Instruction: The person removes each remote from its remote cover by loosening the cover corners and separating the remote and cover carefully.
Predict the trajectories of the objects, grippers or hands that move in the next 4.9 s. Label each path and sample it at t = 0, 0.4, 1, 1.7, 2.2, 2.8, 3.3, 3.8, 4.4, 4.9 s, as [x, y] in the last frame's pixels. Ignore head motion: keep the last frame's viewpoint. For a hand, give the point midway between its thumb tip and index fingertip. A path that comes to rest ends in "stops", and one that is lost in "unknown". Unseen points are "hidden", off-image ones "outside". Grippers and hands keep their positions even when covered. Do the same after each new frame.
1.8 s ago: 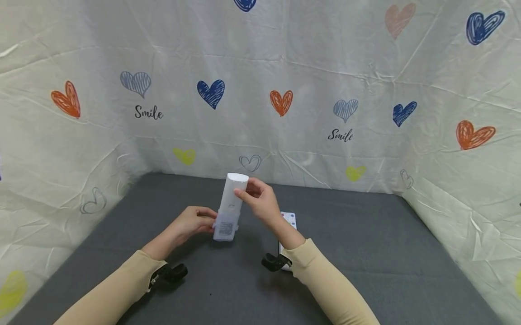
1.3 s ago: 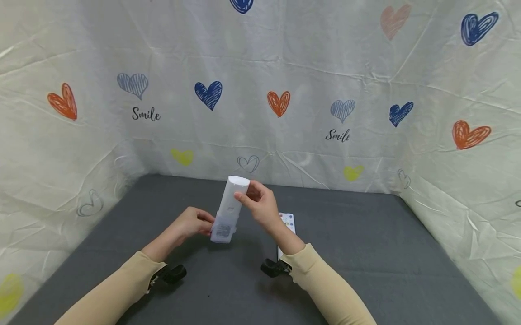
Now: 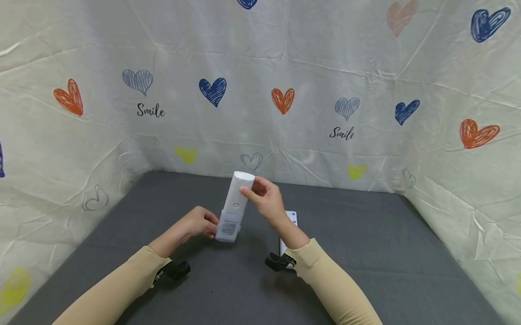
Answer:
translucent silicone remote cover: [229, 227] [228, 229] [228, 231] [227, 222] [223, 217] [217, 210] [210, 206] [208, 202] [206, 198] [203, 198]
left hand: [207, 226] [206, 228] [206, 231] [205, 219] [199, 211] [193, 206] [189, 203] [184, 198] [181, 194] [177, 194]
right hand: [228, 184] [227, 184] [227, 185] [232, 183] [231, 184] [233, 188] [236, 188] [237, 198] [235, 208] [233, 212]

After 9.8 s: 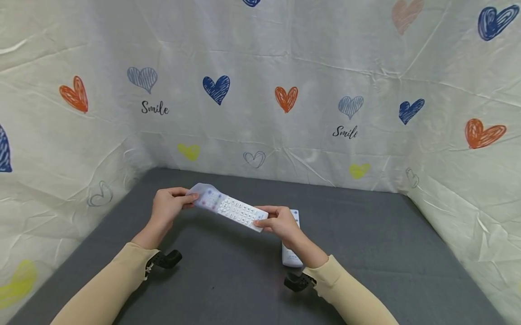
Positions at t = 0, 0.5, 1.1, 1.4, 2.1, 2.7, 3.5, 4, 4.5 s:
white remote control: [233, 209] [231, 211] [231, 212] [232, 213] [234, 214] [236, 215] [240, 217] [240, 217] [246, 213]
translucent silicone remote cover: [205, 197] [202, 198] [200, 198] [200, 198] [198, 198] [198, 197] [198, 197] [198, 198] [191, 194]
left hand: [184, 193] [181, 193] [177, 193] [176, 193] [175, 192] [176, 192] [176, 192] [175, 191] [166, 189]
right hand: [239, 215] [237, 216] [237, 218] [238, 219] [239, 219] [241, 220] [245, 221] [245, 222] [250, 217]

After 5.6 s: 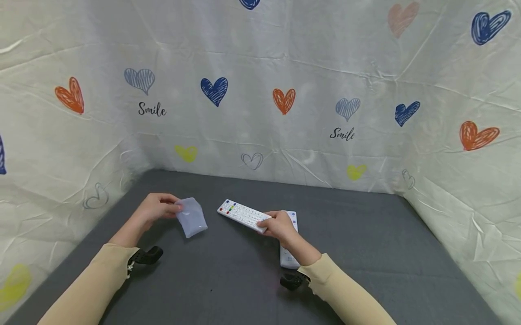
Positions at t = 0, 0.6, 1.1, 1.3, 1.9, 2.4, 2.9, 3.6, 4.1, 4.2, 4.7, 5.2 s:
white remote control: [244, 216] [237, 227] [230, 224] [234, 222] [230, 225] [223, 226] stops
left hand: [171, 205] [174, 205] [177, 205] [179, 204] [182, 204] [183, 201] [184, 199] [226, 185] [252, 207] [256, 213] [267, 230] [267, 223]
right hand: [243, 218] [236, 237] [226, 238] [226, 236] [221, 239] [216, 242] [215, 239] [275, 205] [283, 217] [282, 220] [279, 228] [280, 223]

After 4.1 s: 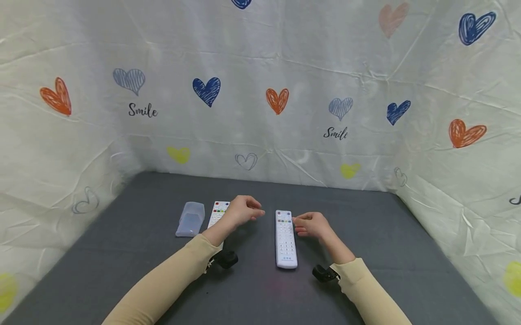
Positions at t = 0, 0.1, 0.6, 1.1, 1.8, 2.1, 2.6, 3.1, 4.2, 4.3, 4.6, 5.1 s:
white remote with translucent cover: [285, 238] [285, 238] [285, 239] [285, 233] [285, 210] [285, 208] [285, 217] [282, 230] [279, 239] stops
left hand: [247, 208] [252, 214] [263, 231] [262, 224] [262, 205] [262, 205] [261, 208] [259, 220] [257, 230] [257, 229] [257, 222] [258, 211]
right hand: [278, 218] [277, 220] [275, 229] [275, 223] [277, 204] [277, 207] [278, 213] [272, 222] [270, 231] stops

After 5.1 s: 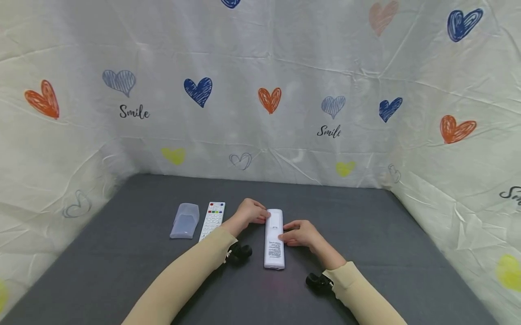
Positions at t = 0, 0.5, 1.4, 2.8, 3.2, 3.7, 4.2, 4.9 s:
white remote with translucent cover: [274, 238] [274, 238] [276, 229] [274, 223] stops
left hand: [253, 211] [255, 212] [258, 194] stops
right hand: [265, 231] [266, 231] [269, 212] [266, 192] [268, 193] [269, 193] stops

